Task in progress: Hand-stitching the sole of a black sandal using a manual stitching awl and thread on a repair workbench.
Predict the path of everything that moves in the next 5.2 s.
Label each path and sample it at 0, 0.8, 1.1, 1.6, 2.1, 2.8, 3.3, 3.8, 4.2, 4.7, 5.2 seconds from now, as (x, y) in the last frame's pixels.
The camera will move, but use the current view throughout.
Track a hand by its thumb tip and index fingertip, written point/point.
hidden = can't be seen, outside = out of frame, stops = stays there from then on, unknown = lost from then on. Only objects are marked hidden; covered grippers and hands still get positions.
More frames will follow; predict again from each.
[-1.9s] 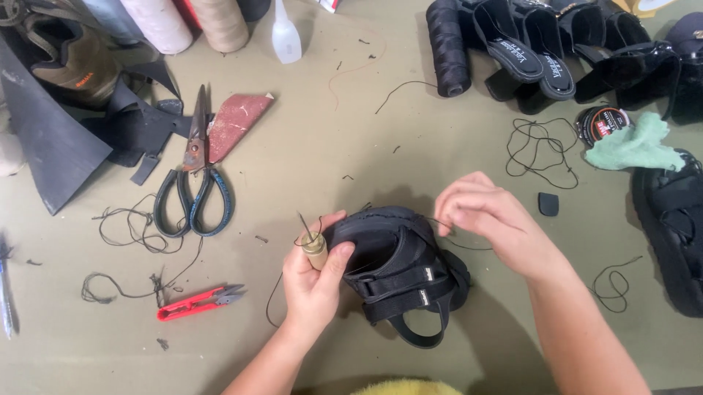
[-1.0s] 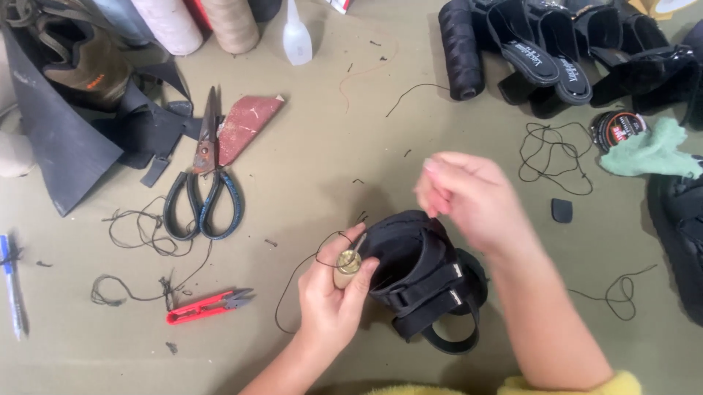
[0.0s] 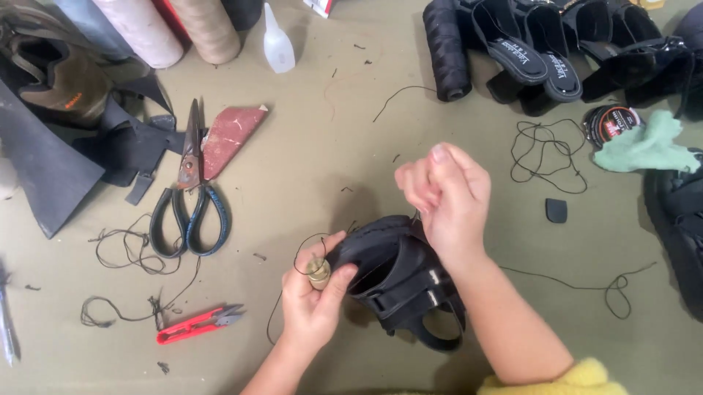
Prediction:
black strap sandal: (398, 274) (401, 281) (403, 284) (398, 280) (399, 279) (390, 259) (391, 260) (389, 266) (396, 258) (396, 257) (387, 262)
wooden-handled stitching awl: (317, 271) (316, 274) (312, 275) (307, 267) (307, 266) (304, 248) (271, 324) (259, 290) (256, 260) (251, 251) (247, 255)
black stitching thread: (571, 285) (455, 187) (434, 195) (522, 245) (561, 267) (591, 287) (307, 273) (321, 279) (335, 292) (327, 287) (313, 289)
left hand: (350, 270)/(337, 242) (349, 273)/(338, 242) (347, 272)/(337, 241) (341, 264)/(331, 240) (339, 262)/(328, 234) (332, 257)/(328, 230) (328, 332)/(324, 337) (303, 303)/(299, 320) (290, 273)/(284, 292) (282, 264)/(278, 282) (278, 264)/(276, 271)
right hand: (434, 153)/(441, 196) (484, 125)/(466, 166) (450, 169)/(438, 195) unknown

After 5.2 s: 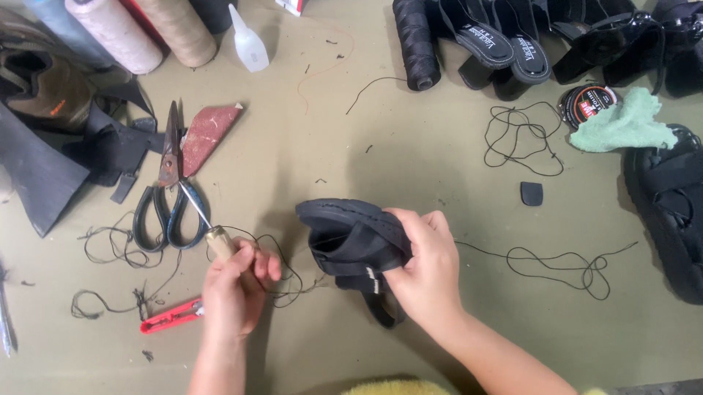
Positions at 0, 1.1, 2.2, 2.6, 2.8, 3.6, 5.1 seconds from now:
black strap sandal: (355, 246) (341, 260) (338, 257) stops
wooden-handled stitching awl: (220, 242) (311, 313) (307, 311) (305, 311) (305, 310) (300, 314) (298, 315)
black stitching thread: (286, 274) (271, 272) stops
left hand: (251, 251)/(250, 258) (305, 334)/(307, 290) (303, 332)/(306, 289) (299, 332)/(304, 288) (300, 332)/(304, 287) (293, 338)/(300, 289) (290, 338)/(298, 289)
right hand: (382, 247)/(381, 219) (370, 270)/(362, 232) (369, 270)/(360, 233) (368, 269)/(357, 232) (367, 269)/(356, 232) stops

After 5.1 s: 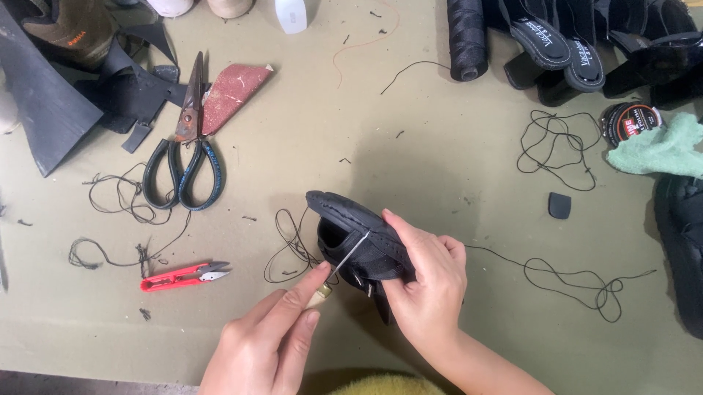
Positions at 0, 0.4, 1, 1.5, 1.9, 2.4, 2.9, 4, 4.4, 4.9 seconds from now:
black strap sandal: (361, 241) (364, 240) (355, 246) (360, 248) (443, 215) (449, 210) (449, 208) (412, 241) (427, 254) (416, 258)
wooden-handled stitching awl: (321, 293) (328, 290) (322, 255) (207, 199) (206, 229) (305, 164) (305, 162) (322, 243) (389, 239) (374, 247)
black stitching thread: (291, 245) (291, 245) (291, 245) (291, 245) (291, 245) (291, 245) (291, 245) (291, 245) (291, 245) (313, 204)
left hand: (310, 315)/(323, 266) (319, 312)/(326, 267) (272, 271)/(294, 266) (222, 191)/(258, 201) (200, 229)/(236, 206) (287, 194)/(298, 173) (286, 190)/(297, 175) (349, 241)/(339, 229) (397, 249)/(393, 229) (379, 254)/(395, 239)
right hand: (390, 257)/(386, 220) (396, 263)/(390, 219) (393, 267)/(373, 223) (391, 261)/(385, 222) (465, 204)/(465, 169) (470, 193)/(483, 162) (469, 192)/(482, 161) (457, 250)/(456, 198) (472, 249)/(468, 210) (454, 255)/(468, 253)

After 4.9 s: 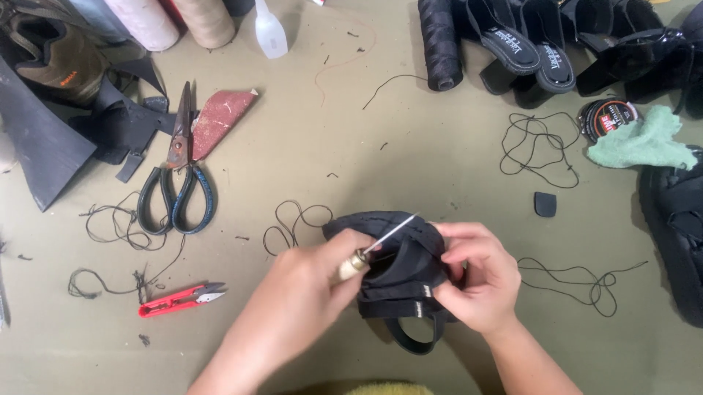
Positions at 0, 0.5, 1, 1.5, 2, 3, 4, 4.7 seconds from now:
black strap sandal: (400, 272) (423, 267) (437, 275) (442, 284) (438, 285) (427, 285) (379, 303) (349, 284)
wooden-handled stitching awl: (354, 264) (264, 312) (250, 296) (400, 329) (437, 290) (424, 282) (346, 289) (297, 321)
black stitching thread: (294, 226) (334, 292) (290, 225) stops
left hand: (360, 272)/(374, 256) (305, 311)/(306, 299) (259, 329)/(250, 259) (362, 351)/(394, 303) (391, 362)/(414, 283) (376, 350)/(399, 276) (325, 314)/(350, 262) (293, 330)/(286, 310)
right hand: (437, 267)/(449, 264) (460, 253)/(468, 201) (469, 255)/(469, 210) (470, 265)/(468, 219) (468, 269)/(462, 225) (465, 270)/(454, 225) (406, 291)/(407, 244) (404, 321)/(376, 302)

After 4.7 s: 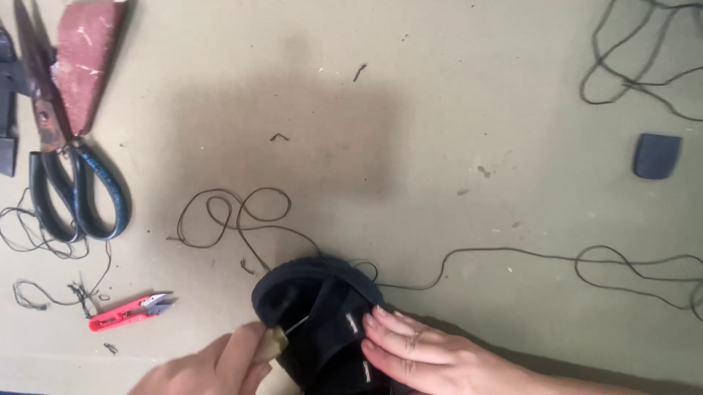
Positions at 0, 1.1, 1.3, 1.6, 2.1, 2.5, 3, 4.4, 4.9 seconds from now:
black strap sandal: (327, 324) (322, 320) (321, 319) (322, 314) (323, 315) (326, 318) (332, 318) (369, 334) (362, 375)
wooden-handled stitching awl: (270, 343) (288, 353) (290, 351) (290, 354) (286, 364) (297, 351) (293, 340) (286, 325) (288, 328)
black stitching thread: (236, 219) (236, 219) (236, 219) (236, 219) (236, 219) (236, 219) (236, 219) (634, 341) (478, 216)
left hand: (265, 359)/(256, 329) (269, 362)/(274, 336) (267, 359)/(278, 336) (279, 369)/(282, 342) (283, 380)/(279, 350) (294, 370)/(286, 344) (291, 360)/(288, 335) (262, 334)/(289, 310) (256, 347)/(292, 313)
right hand: (403, 391)/(365, 347) (410, 367)/(368, 338) (411, 368)/(368, 337) (408, 359)/(363, 334) (410, 379)/(366, 341) (411, 385)/(365, 349) (416, 388)/(369, 355) (408, 301)/(365, 248) (562, 233)/(546, 232)

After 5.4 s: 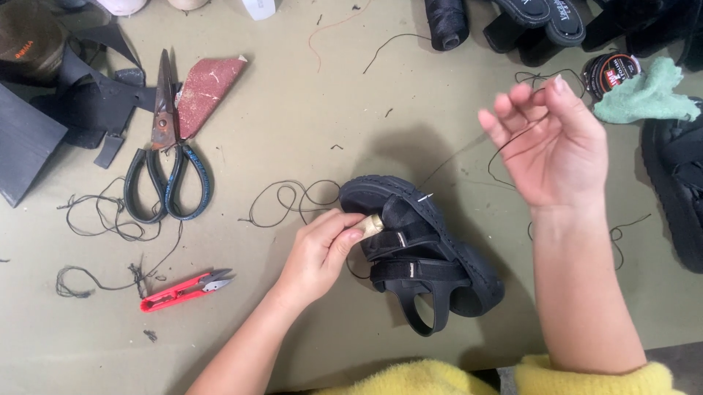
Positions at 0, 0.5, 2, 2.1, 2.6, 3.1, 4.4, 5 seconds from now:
black strap sandal: (420, 247) (419, 247) (417, 245) (417, 245) (417, 245) (401, 222) stops
black stitching thread: (500, 151) (446, 184) (440, 195) (436, 194) (433, 187) (546, 216) (553, 215) (553, 217)
left hand: (355, 228)/(366, 226) (358, 228)/(368, 225) (350, 220)/(366, 217) (348, 216)/(365, 215) (348, 214)/(364, 213) (342, 208)/(361, 209) (359, 225)/(359, 236) (357, 234)/(353, 251)
right hand: (548, 84)/(543, 95) (459, 162)/(450, 159) (443, 194)/(435, 197) (446, 196)/(433, 197) (453, 199)/(433, 199) (420, 216)/(418, 173) (444, 206)/(423, 174) (439, 206)/(419, 176)

